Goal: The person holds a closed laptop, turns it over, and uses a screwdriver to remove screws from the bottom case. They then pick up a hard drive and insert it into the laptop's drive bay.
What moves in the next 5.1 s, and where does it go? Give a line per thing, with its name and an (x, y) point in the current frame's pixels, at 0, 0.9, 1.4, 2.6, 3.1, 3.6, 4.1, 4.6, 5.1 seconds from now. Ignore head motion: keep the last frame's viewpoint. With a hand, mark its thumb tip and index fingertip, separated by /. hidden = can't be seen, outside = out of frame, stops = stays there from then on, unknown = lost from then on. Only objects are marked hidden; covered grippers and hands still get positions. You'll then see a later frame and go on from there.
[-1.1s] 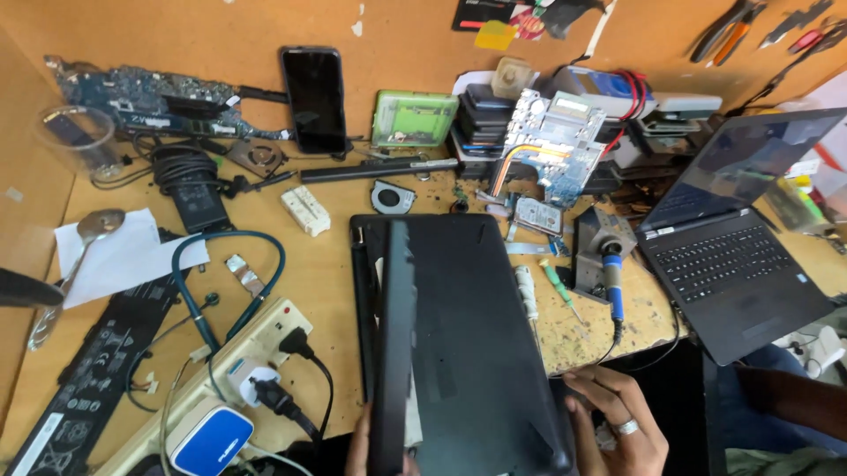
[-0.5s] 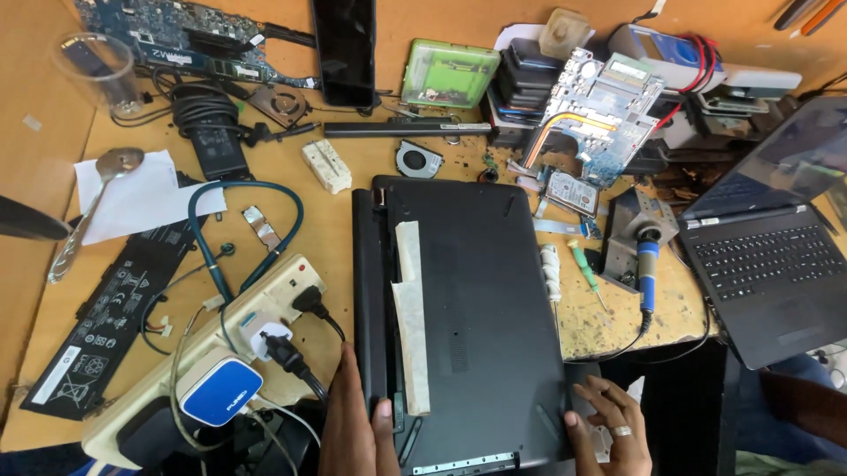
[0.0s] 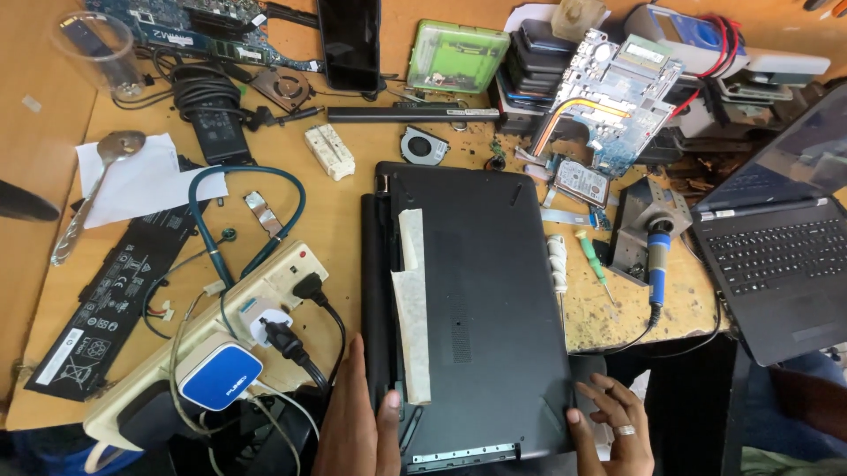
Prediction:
left hand: (393, 387)/(354, 338) (381, 388)/(355, 342) (388, 386)/(357, 337) (385, 404)/(372, 349) (377, 421)/(376, 369) (401, 424)/(385, 359) (438, 348)/(374, 278) (439, 346)/(377, 276) (445, 304)/(380, 242)
right hand: (571, 408)/(580, 387) (576, 410)/(576, 384) (579, 412)/(577, 382) (575, 419)/(575, 379) (573, 410)/(577, 371) (577, 410)/(581, 376) (566, 395)/(580, 354) (576, 394)/(579, 354) (440, 239)/(414, 216)

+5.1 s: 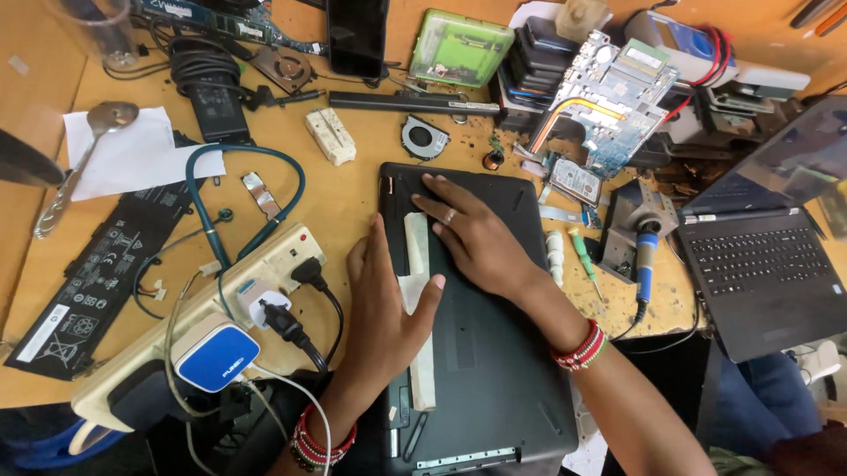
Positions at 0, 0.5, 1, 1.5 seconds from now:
left hand: (438, 283)/(376, 220) (437, 287)/(381, 214) (420, 299)/(380, 222) (415, 305)/(381, 221)
right hand: (435, 221)/(410, 197) (439, 215)/(414, 195) (432, 279)/(408, 239) (424, 308)/(389, 262)

